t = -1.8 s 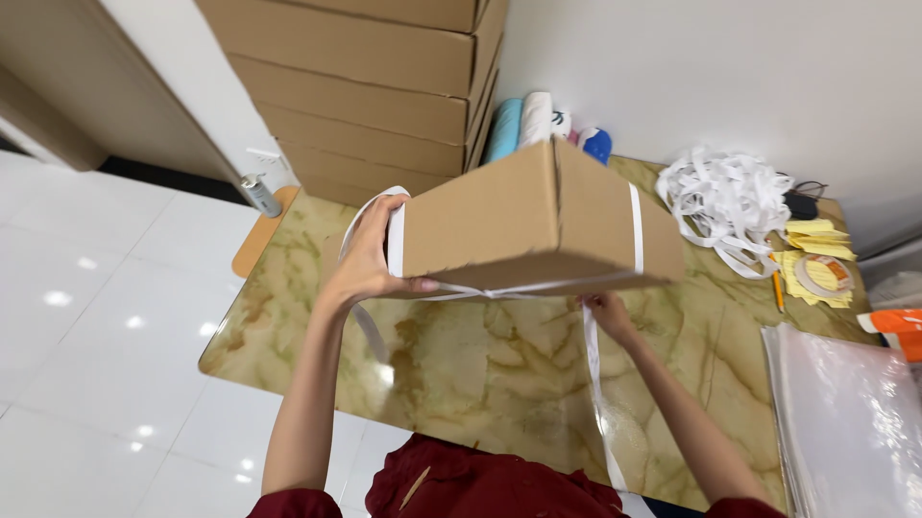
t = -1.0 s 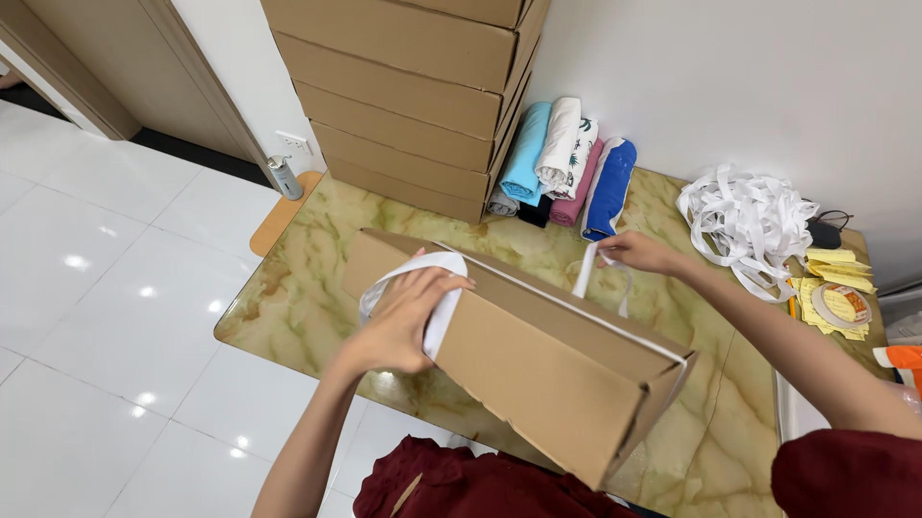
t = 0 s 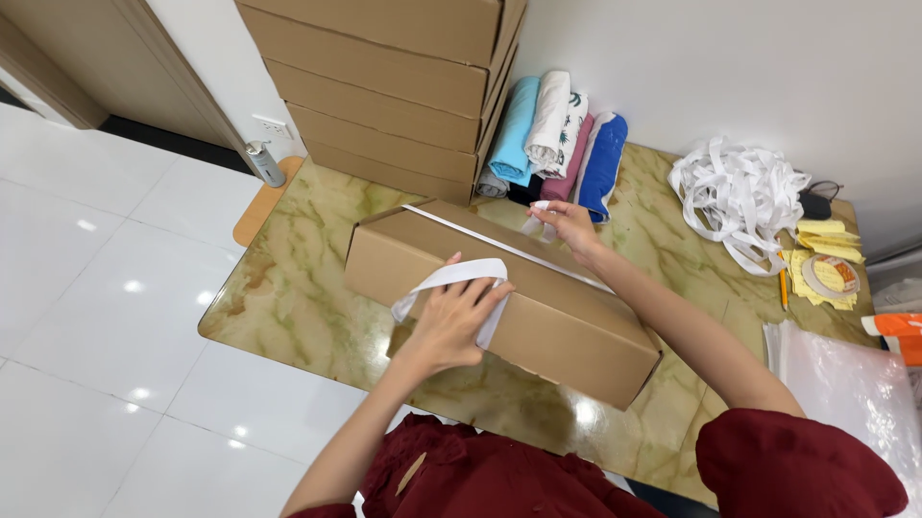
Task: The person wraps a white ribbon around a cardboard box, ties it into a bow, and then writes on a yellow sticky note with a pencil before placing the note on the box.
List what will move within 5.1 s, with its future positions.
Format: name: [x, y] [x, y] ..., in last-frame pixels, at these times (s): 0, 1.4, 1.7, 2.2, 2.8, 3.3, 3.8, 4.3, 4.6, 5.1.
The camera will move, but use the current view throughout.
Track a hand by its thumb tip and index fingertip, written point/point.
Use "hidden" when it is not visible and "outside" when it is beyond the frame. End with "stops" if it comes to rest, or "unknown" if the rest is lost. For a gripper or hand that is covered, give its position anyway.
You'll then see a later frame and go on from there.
brown cardboard box: [504, 302] [532, 310] stops
white ribbon: [498, 273] [550, 311] [548, 311] [541, 310] [544, 316] [546, 313] [541, 314] stops
left hand: [473, 342]/[513, 282] [533, 373]/[541, 364] [535, 320]/[545, 314] [539, 258]/[551, 241] [534, 355]/[532, 343] [535, 320]/[541, 314] [552, 313]/[549, 313] [546, 311]/[546, 309] [537, 298]/[543, 303] [545, 304]/[542, 303]
right hand: [531, 209]/[534, 206] [548, 312]/[552, 317] [551, 315]/[553, 318] [539, 322]/[534, 322] [548, 327]/[541, 325] [548, 348]/[542, 344] [553, 340]/[554, 334] [537, 302]/[535, 303] [540, 305]/[540, 307] [532, 325]/[532, 330]

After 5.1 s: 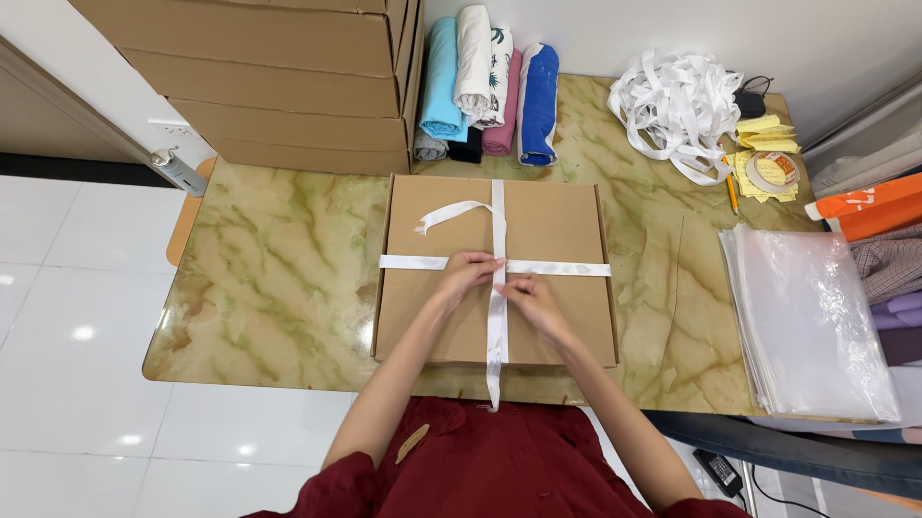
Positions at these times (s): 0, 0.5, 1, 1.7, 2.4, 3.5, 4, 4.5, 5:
left hand: [506, 261]/[502, 260] [506, 261]/[501, 251] [501, 259]/[500, 252] [505, 253]/[502, 250] [498, 251]/[493, 251] [501, 263]/[495, 254] [498, 257]/[492, 250] [482, 250]/[463, 247] [452, 239]/[434, 231]
right hand: [497, 286]/[497, 290] [503, 262]/[503, 270] [517, 249]/[490, 266] [519, 249]/[491, 263] [575, 233]/[578, 248] [500, 254]/[501, 250] [500, 255]/[505, 250] [504, 266]/[497, 267] [503, 267]/[494, 273]

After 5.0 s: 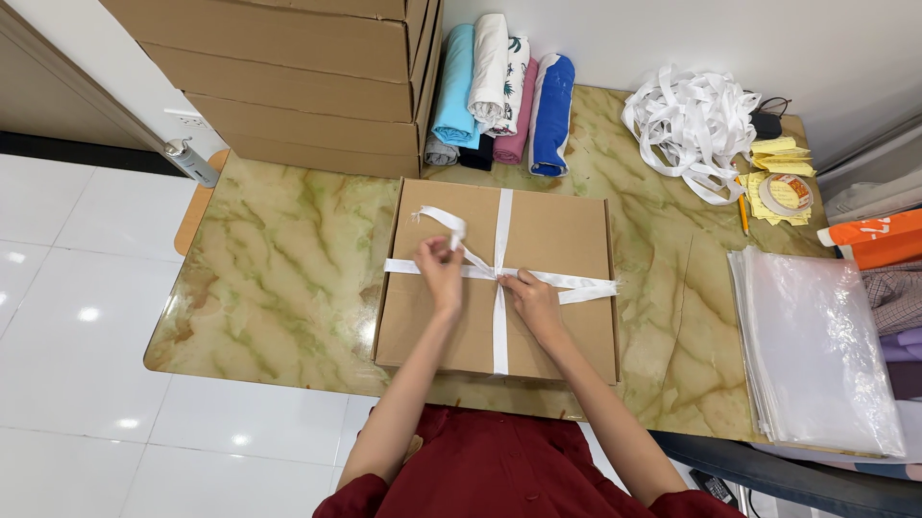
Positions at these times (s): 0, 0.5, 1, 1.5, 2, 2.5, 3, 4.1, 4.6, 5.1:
left hand: [460, 249]/[442, 240] [381, 241]/[363, 232] [469, 260]/[460, 253] [483, 277]/[477, 269] [483, 279]/[478, 271] [485, 265]/[478, 268] [479, 267]/[472, 270] [479, 247]/[481, 252] [494, 251]/[493, 266] [493, 240]/[492, 241]

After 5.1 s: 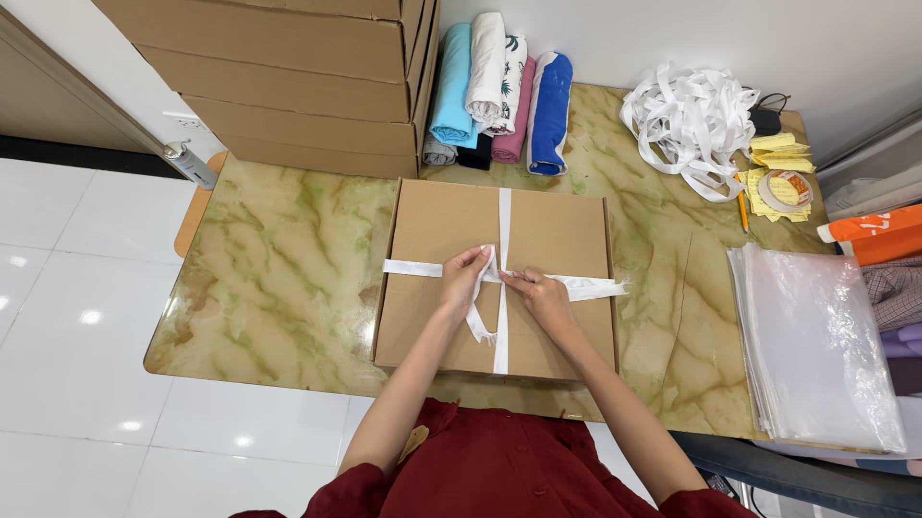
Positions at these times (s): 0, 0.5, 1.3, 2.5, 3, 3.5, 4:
left hand: [493, 246]/[492, 246] [495, 246]/[490, 243] [496, 278]/[486, 246] [490, 251]/[488, 248] [502, 250]/[501, 241] [501, 268]/[516, 261] [498, 269]/[512, 261]
right hand: [519, 279]/[500, 281] [519, 280]/[500, 281] [516, 279]/[502, 283] [518, 281]/[501, 283] [517, 280]/[502, 284] [515, 274]/[520, 267] [530, 271]/[526, 280]

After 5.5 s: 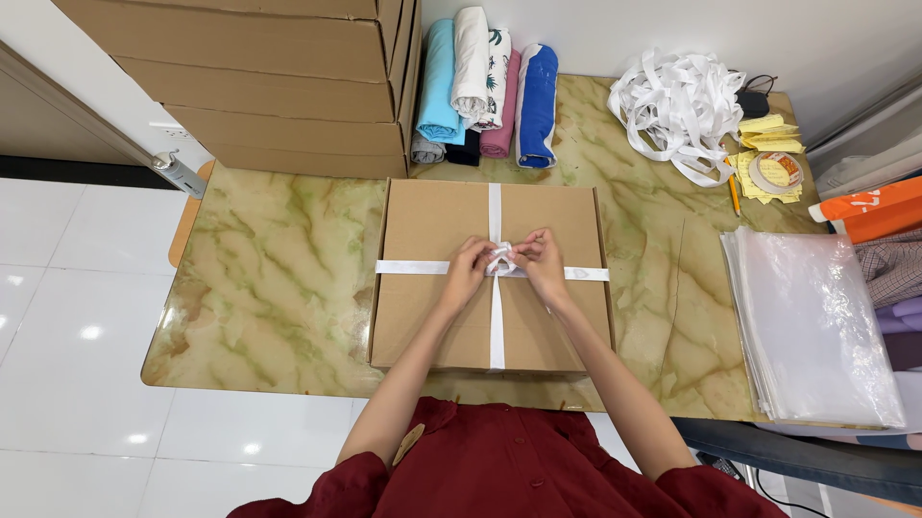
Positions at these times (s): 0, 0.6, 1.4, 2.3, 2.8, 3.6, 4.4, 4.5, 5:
left hand: [493, 251]/[499, 247] [499, 258]/[497, 250] [495, 267]/[497, 252] [494, 268]/[494, 251] [494, 244]/[492, 257] [488, 249]/[482, 254] [465, 254]/[460, 251] [459, 257]/[454, 250] [469, 290]/[465, 288]
right hand: [507, 254]/[525, 239] [499, 258]/[501, 248] [500, 256]/[494, 251] [507, 278]/[499, 265] [506, 272]/[498, 262] [512, 274]/[505, 274] [543, 272]/[533, 273] [559, 280]/[539, 274] [518, 289]/[522, 290]

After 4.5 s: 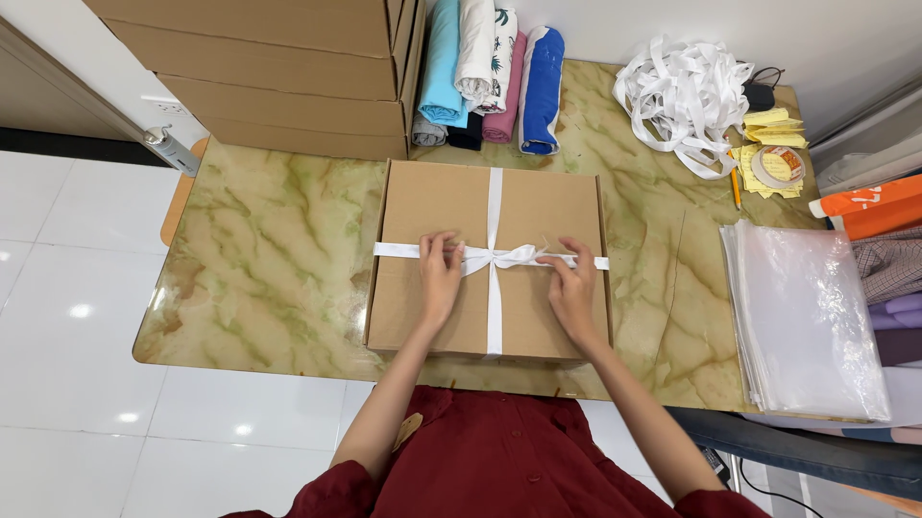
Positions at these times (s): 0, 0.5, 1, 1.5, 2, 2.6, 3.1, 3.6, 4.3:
left hand: [461, 244]/[456, 237] [469, 279]/[465, 277] [468, 279]/[464, 278] [462, 280]/[462, 278] [456, 279]/[457, 278] [445, 279]/[446, 277] [453, 235]/[446, 242] [462, 244]/[459, 245] [460, 251]/[463, 254]
right hand: [561, 271]/[541, 264] [519, 279]/[523, 280] [542, 282]/[529, 273] [496, 262]/[496, 261] [493, 266]/[494, 261] [493, 263]/[494, 262] [528, 251]/[537, 253] [521, 251]/[528, 253] [531, 251]/[530, 258]

